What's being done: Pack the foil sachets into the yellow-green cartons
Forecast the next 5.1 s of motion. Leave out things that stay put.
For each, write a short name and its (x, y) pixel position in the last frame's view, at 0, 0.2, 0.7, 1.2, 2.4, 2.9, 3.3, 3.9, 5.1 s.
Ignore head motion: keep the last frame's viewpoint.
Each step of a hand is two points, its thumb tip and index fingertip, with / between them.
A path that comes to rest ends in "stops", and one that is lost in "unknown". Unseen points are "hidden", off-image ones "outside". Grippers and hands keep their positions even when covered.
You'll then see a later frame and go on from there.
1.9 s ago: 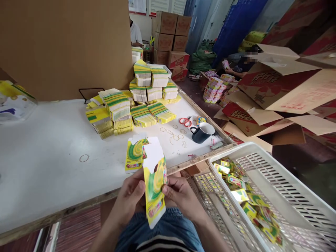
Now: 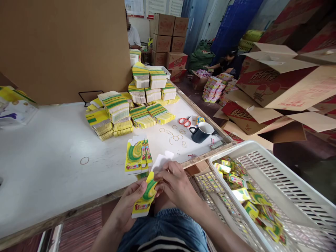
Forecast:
yellow-green carton: (150, 189) (149, 185) (157, 180) (164, 192) (210, 173) hidden hidden hidden hidden
yellow-green carton: (135, 154) (135, 154) (135, 154) (135, 154) (135, 154) (136, 157) (135, 150) (118, 134) (144, 197)
left hand: (148, 182)/(155, 182) (149, 178)/(151, 174) (155, 183)/(144, 166) (161, 195)/(154, 172) (154, 182)/(153, 160) (133, 171)/(138, 166) (130, 158)/(133, 154) (116, 150)/(122, 143) (144, 187)/(156, 183)
right hand: (161, 181)/(155, 178) (158, 181)/(160, 162) (166, 178)/(166, 168) (169, 179)/(165, 174) (213, 168)/(211, 163) (168, 170)/(164, 170) (140, 180)/(130, 172) (142, 178)/(135, 167) (158, 182)/(153, 174)

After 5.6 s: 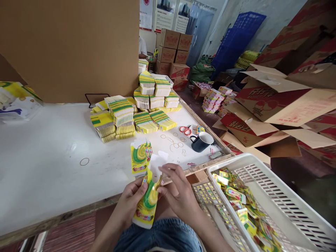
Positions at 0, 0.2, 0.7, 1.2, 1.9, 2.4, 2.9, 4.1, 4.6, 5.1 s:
yellow-green carton: (149, 196) (155, 191) (167, 193) (174, 202) (172, 197) (177, 199) hidden hidden hidden hidden
yellow-green carton: (139, 156) (139, 156) (139, 156) (139, 156) (139, 156) (139, 156) (140, 157) (156, 184) (156, 189) (156, 183)
left hand: (152, 183)/(156, 178) (153, 182)/(155, 175) (159, 192)/(157, 173) (165, 195)/(159, 174) (167, 192)/(169, 177) (171, 192)/(173, 178) (148, 176)/(147, 157) (151, 184)/(161, 170) (157, 186)/(164, 178) (155, 176)/(157, 170)
right hand: (162, 186)/(157, 170) (160, 185)/(157, 183) (172, 189)/(170, 178) (179, 184)/(174, 172) (171, 191)/(171, 174) (176, 184)/(174, 179) unknown

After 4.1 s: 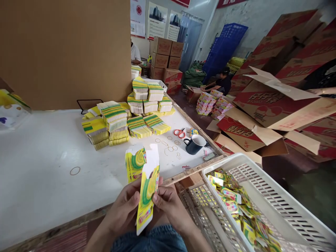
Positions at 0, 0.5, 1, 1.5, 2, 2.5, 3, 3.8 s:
yellow-green carton: (149, 190) (148, 195) (149, 189) (158, 189) (160, 200) (159, 203) (170, 203) hidden
left hand: (141, 191)/(154, 175) (148, 193)/(156, 184) (148, 181)/(151, 175) (154, 190)/(150, 171) (159, 196)/(154, 174) (160, 196)/(162, 182) (167, 193)/(165, 176) (138, 180)/(140, 171)
right hand: (153, 195)/(149, 205) (159, 182)/(155, 177) (162, 179)/(160, 168) (165, 184)/(166, 172) (168, 183)/(164, 173) (164, 194)/(163, 182) (176, 183)/(171, 178) (155, 174)/(154, 168)

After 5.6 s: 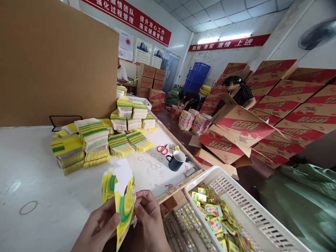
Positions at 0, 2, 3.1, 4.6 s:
yellow-green carton: (124, 201) (140, 238) (149, 233) hidden
yellow-green carton: (109, 185) (109, 185) (109, 185) (130, 200)
left hand: (120, 212)/(128, 197) (135, 236)/(138, 217) (147, 223)/(147, 200) (130, 210)/(139, 191)
right hand: (137, 202)/(137, 197) (147, 216)/(142, 218) (153, 208)/(150, 204) (139, 205)/(137, 198)

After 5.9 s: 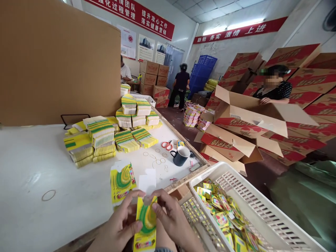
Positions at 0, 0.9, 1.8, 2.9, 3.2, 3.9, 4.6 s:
yellow-green carton: (122, 181) (122, 181) (121, 179) (131, 206) (139, 207) (143, 224) (147, 220)
left hand: (143, 218)/(142, 190) (146, 211)/(146, 190) (121, 199)/(124, 186) (134, 196)/(138, 193) (136, 199)/(128, 184) (142, 216)/(144, 194) (146, 213)/(148, 195)
right hand: (154, 203)/(149, 201) (152, 203)/(151, 191) (156, 188)/(153, 190) (138, 209)/(137, 207) (144, 201)/(144, 200) (155, 198)/(149, 189) (151, 202)/(149, 196)

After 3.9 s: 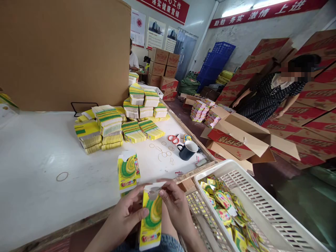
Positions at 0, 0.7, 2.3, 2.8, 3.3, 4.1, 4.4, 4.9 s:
yellow-green carton: (128, 170) (128, 170) hidden hidden (144, 202) (98, 213) (85, 203) (80, 202)

